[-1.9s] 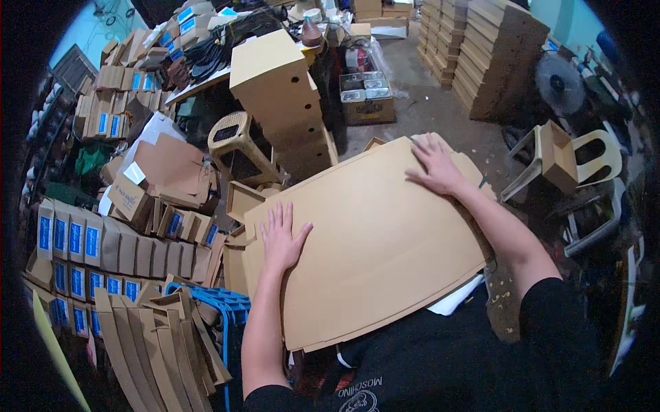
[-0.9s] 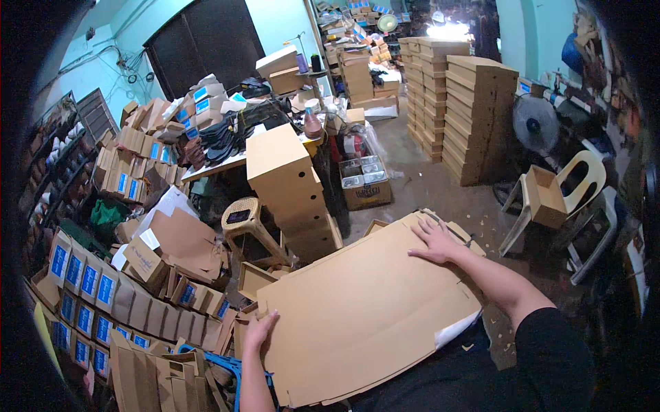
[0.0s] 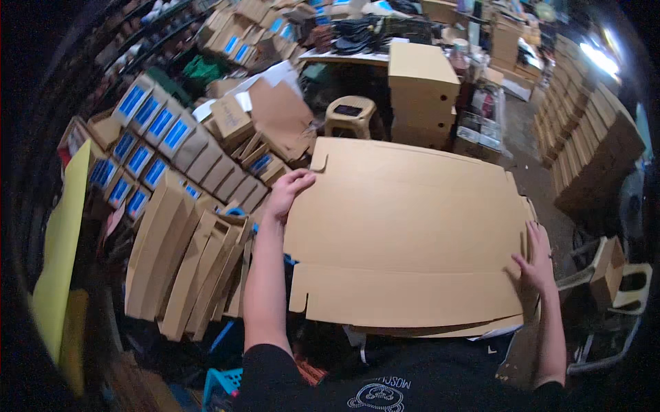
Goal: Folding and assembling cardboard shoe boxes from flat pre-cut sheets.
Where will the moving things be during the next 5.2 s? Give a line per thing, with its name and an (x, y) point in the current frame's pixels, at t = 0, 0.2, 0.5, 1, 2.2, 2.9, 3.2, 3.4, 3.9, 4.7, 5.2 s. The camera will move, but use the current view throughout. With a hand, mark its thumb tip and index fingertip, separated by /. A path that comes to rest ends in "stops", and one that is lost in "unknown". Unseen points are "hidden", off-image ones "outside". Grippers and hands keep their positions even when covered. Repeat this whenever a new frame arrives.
brown cardboard shoe box blank: (407, 232) (392, 236) (384, 234) (383, 256) (423, 263) (430, 258) (431, 261) (429, 261) (438, 231) (423, 259) (423, 259)
left hand: (311, 175)/(315, 176) (305, 177)/(311, 178) (299, 173)/(310, 172) (387, 127)/(408, 141) (277, 206)/(290, 196) (388, 246)/(374, 234) (403, 256)/(392, 242) (413, 268)/(409, 247) (357, 233)/(369, 229) (368, 290)/(374, 270) (397, 304)/(400, 297)
right hand: (508, 257)/(526, 223) (452, 324)/(456, 273) (455, 299)/(443, 276) (466, 281)/(445, 265) (550, 240)/(553, 229) (456, 298)/(452, 274) (459, 297)/(454, 272) (450, 289)/(445, 263) (450, 294)/(452, 248) (516, 252)/(521, 236) (480, 216)/(482, 192)

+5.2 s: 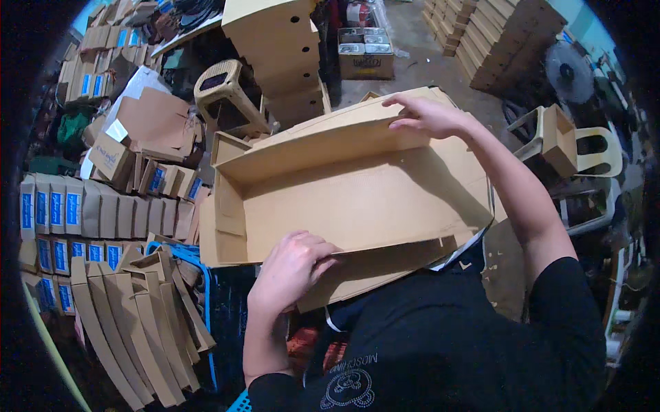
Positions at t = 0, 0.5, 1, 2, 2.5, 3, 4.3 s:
left hand: (335, 262)/(335, 253) (336, 263)/(335, 252) (337, 259)/(334, 251) (337, 261)/(334, 251) (337, 260)/(334, 250) (332, 268)/(339, 254) (339, 261)/(348, 250)
right hand: (390, 127)/(384, 100) (396, 126)/(386, 105) (395, 117)/(385, 102) (395, 139)/(375, 100) (396, 133)/(401, 118) (525, 75)/(499, 77) (463, 139)/(470, 128)

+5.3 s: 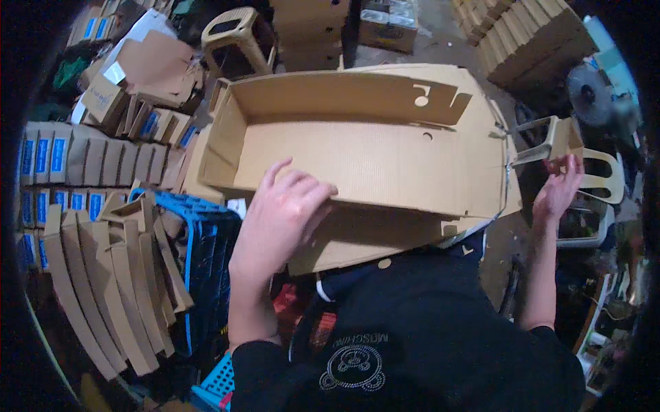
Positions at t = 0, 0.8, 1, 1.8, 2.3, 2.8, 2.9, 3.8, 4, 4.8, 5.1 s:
brown cardboard shoe box blank: (335, 152) (336, 146) (348, 135) (342, 137) (327, 141) (320, 140) (320, 139) (325, 145) (326, 141) (320, 135) (316, 137)
left hand: (323, 205)/(331, 192) (311, 198)/(308, 188) (325, 197)/(310, 185) (386, 215)/(373, 191) (371, 225)/(363, 209) (361, 224)/(346, 207) (376, 242)/(366, 222) (370, 234)/(361, 222) (368, 197)/(347, 193) (353, 184)/(326, 194) (332, 197)/(306, 198)
right hand: (567, 159)/(571, 153) (375, 267)/(382, 262) (376, 259)/(378, 253) (493, 231)/(493, 221) (466, 139)/(469, 115) (439, 136)/(437, 128) (440, 141)/(440, 133) (408, 237)/(387, 217) (401, 238)/(399, 178) (428, 162)/(415, 125) (417, 168)/(409, 138)

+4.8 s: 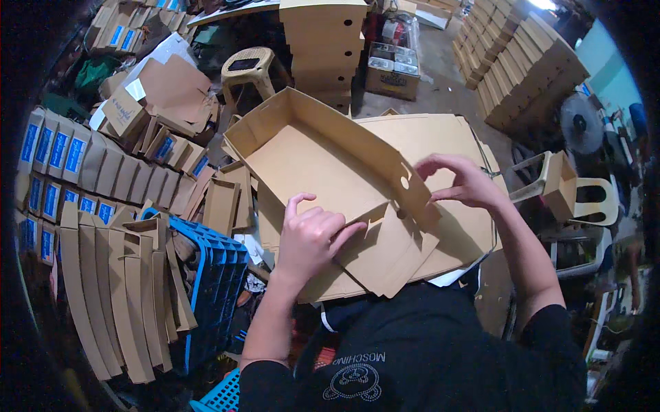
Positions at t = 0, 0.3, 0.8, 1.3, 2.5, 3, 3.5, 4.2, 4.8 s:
brown cardboard shoe box blank: (332, 180) (329, 182) (326, 186) (324, 187) (333, 174) (375, 188) (387, 192) stops
left hand: (360, 224)/(335, 232) (340, 235)/(318, 235) (288, 247)/(288, 238) (288, 199)/(271, 208) (318, 218)/(328, 200) (365, 259)/(367, 219) (377, 266)/(373, 233) (382, 265)/(377, 231) unknown
right hand: (426, 206)/(415, 173) (416, 211)/(409, 185) (395, 187)/(409, 172) (379, 217)/(395, 207) (387, 202)/(401, 192) (389, 232)/(403, 224) (456, 132)/(458, 120) (455, 136)/(454, 121) (436, 128)/(439, 100)

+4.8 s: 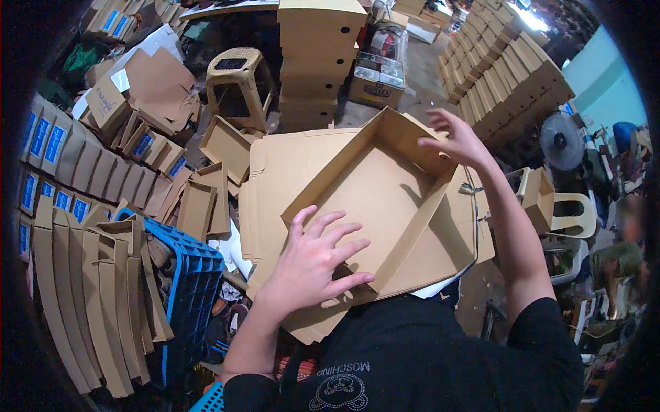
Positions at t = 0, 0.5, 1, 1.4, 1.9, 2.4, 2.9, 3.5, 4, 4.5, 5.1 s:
right hand: (422, 144)/(426, 116) (397, 116)/(395, 105) (388, 122)/(390, 110) (386, 128)/(386, 111) (387, 121)/(388, 109) (389, 124)/(382, 113) (389, 130)/(387, 110) (391, 132)/(395, 114) (386, 134)/(390, 128) (393, 125)/(396, 108) (398, 129)/(393, 108)

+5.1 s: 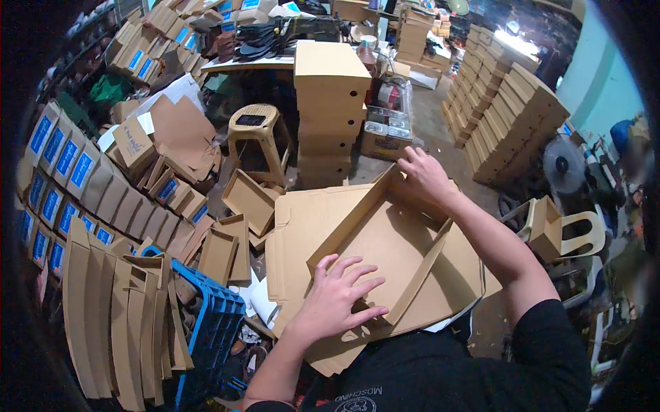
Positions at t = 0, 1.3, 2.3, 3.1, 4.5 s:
brown cardboard shoe box blank: (384, 242) (388, 241) (380, 241) (379, 236) (399, 227)
left hand: (385, 310)/(383, 280) (371, 314)/(372, 283) (380, 329)/(390, 306) (383, 321)/(387, 303) (370, 326)/(390, 307)
right hand: (407, 180)/(402, 161) (496, 218)/(500, 217) (437, 202)/(438, 193) (425, 196)/(428, 191) (475, 194)/(466, 199)

